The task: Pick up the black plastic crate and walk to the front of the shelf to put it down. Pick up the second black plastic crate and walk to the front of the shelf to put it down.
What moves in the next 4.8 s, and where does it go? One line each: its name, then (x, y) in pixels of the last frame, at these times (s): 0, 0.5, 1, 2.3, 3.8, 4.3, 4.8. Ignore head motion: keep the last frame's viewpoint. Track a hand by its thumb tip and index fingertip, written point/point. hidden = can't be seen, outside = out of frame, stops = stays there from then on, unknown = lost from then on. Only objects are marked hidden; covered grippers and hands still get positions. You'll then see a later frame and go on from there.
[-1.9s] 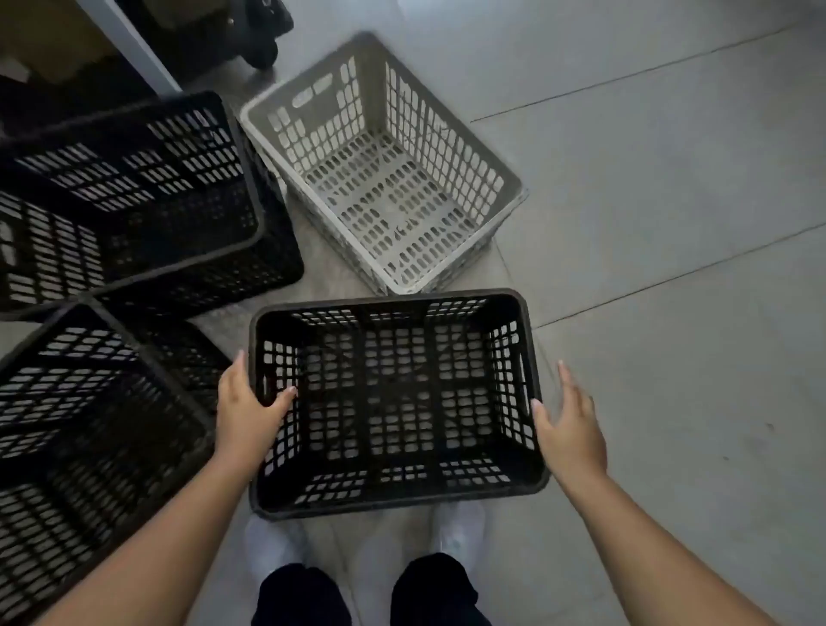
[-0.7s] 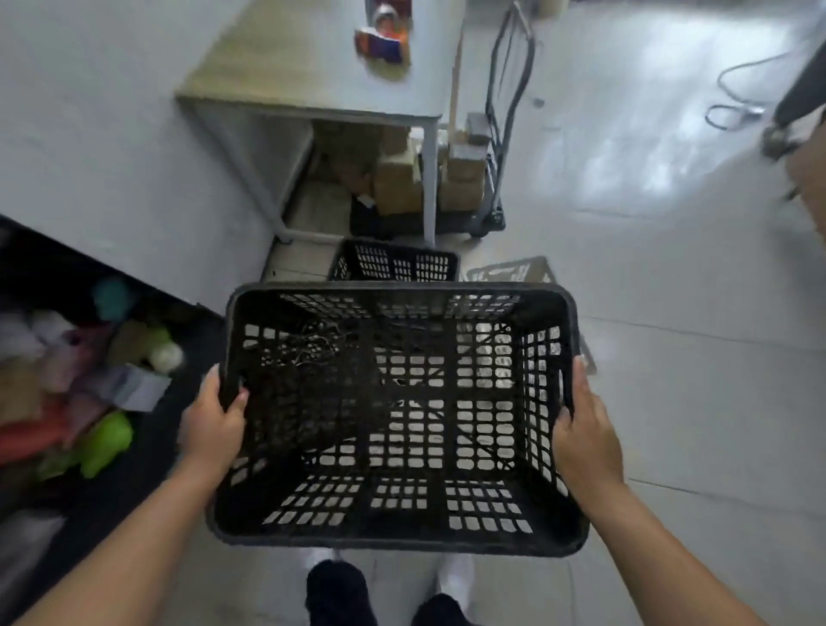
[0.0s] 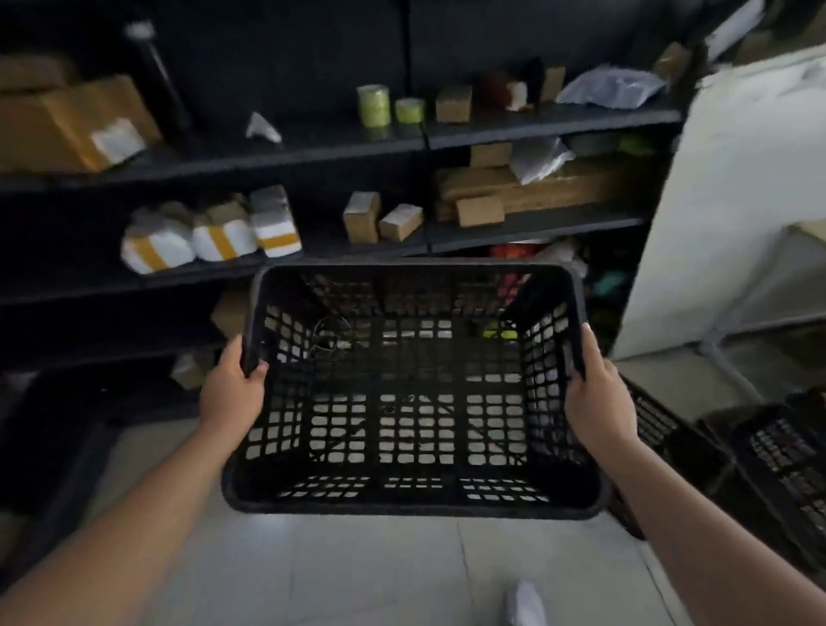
black plastic crate: (416, 387) (102, 438) outside (102, 543) hidden hidden hidden
left hand: (262, 363)/(247, 339) outside outside (33, 625)/outside (229, 228)/(235, 182) (529, 281)/(545, 234) (657, 285)/(663, 262)
right hand: (579, 377)/(591, 324) (212, 331)/(194, 290) (1, 367)/outside (106, 473)/(92, 465) (318, 276)/(360, 238) (665, 404)/(750, 391) (777, 400)/outside

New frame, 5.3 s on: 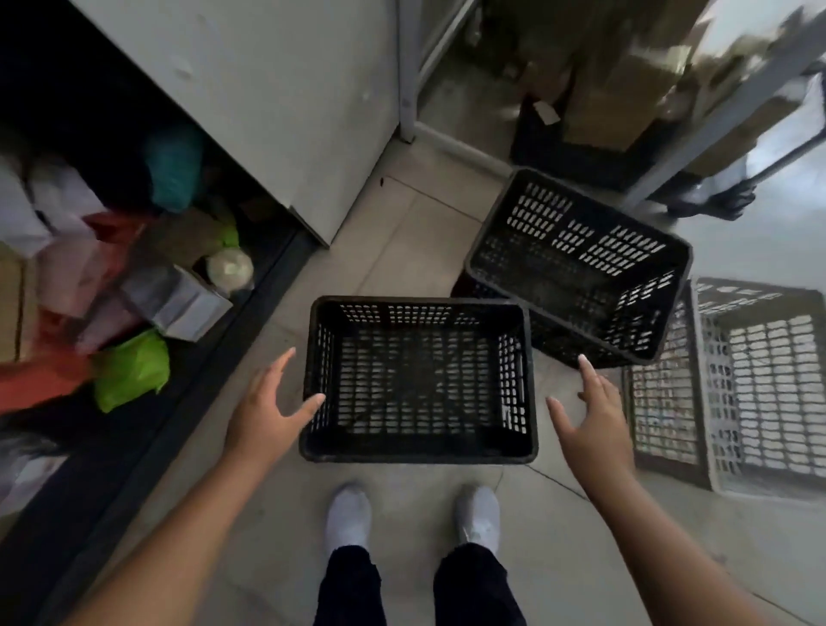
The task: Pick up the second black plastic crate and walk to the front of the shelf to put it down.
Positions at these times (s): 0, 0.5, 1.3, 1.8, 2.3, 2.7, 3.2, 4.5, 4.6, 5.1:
black plastic crate: (419, 379) (417, 377) (240, 524) hidden hidden hidden hidden outside outside outside
left hand: (320, 398)/(292, 352) (317, 382)/(304, 348) outside unknown
right hand: (549, 398)/(583, 355) (516, 382)/(529, 351) (484, 388)/(460, 287) unknown

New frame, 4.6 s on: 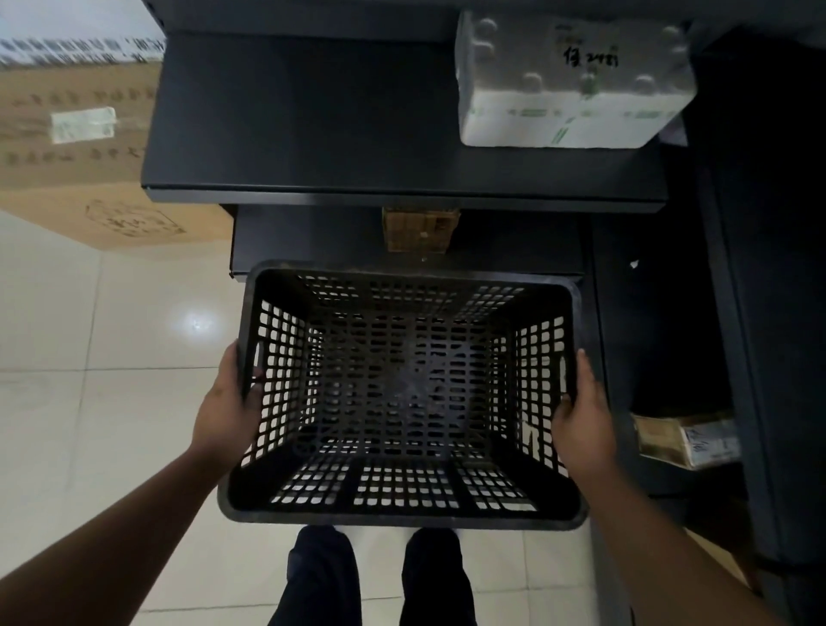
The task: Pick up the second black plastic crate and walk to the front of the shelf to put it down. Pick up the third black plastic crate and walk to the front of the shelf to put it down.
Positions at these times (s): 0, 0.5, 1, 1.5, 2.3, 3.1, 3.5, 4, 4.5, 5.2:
black plastic crate: (407, 395) (404, 416) stops
left hand: (256, 385)/(247, 344) (253, 367)/(214, 298) unknown
right hand: (562, 400)/(585, 346) (612, 446)/(662, 392) unknown

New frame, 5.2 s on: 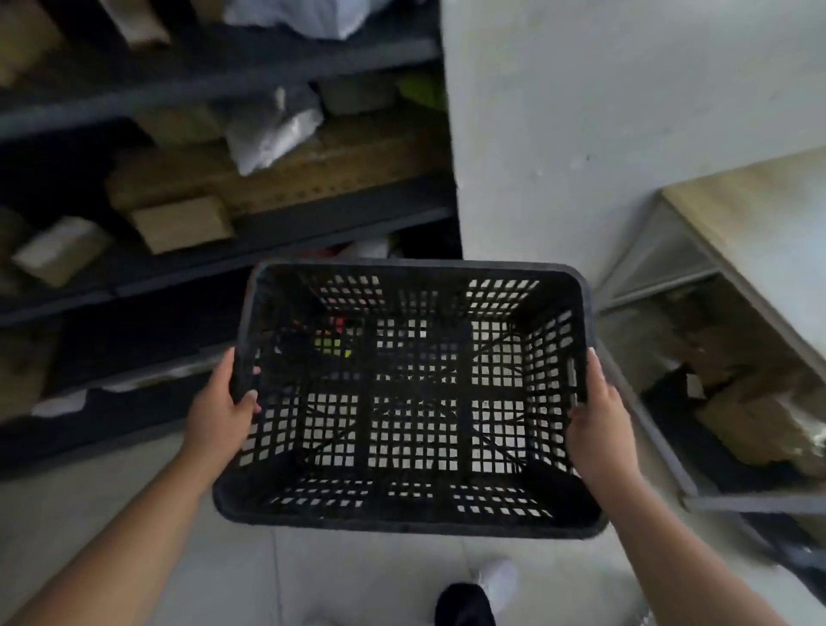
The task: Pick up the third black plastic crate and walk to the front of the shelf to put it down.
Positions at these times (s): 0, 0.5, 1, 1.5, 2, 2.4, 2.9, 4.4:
black plastic crate: (413, 398) outside outside outside outside outside outside outside
left hand: (251, 392)/(232, 347) outside unknown
right hand: (572, 408)/(592, 344) (79, 451)/(42, 378) outside outside outside outside outside outside

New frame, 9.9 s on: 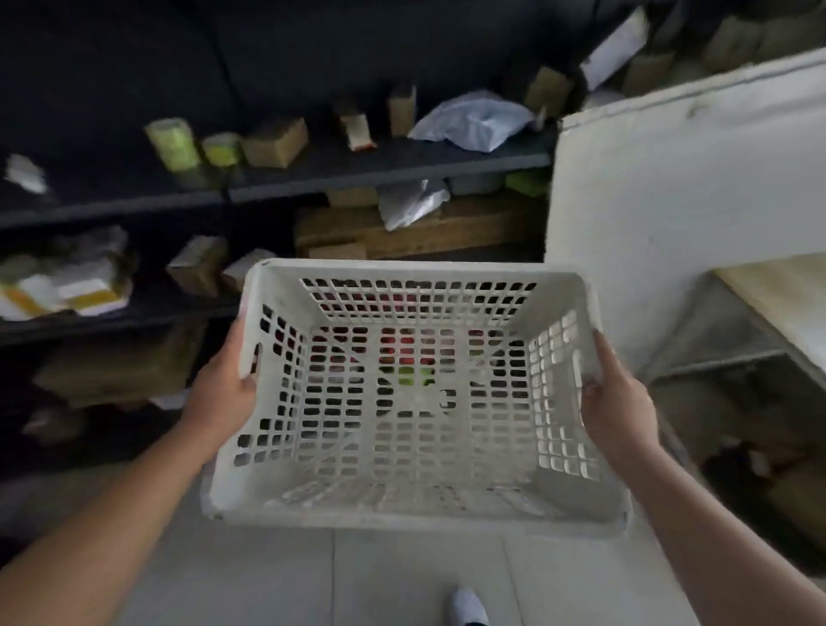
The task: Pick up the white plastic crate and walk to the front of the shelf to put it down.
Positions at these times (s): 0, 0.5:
white plastic crate: (417, 394) (95, 451)
left hand: (259, 370)/(251, 303) outside
right hand: (593, 380)/(595, 322) (217, 304)/(187, 261)

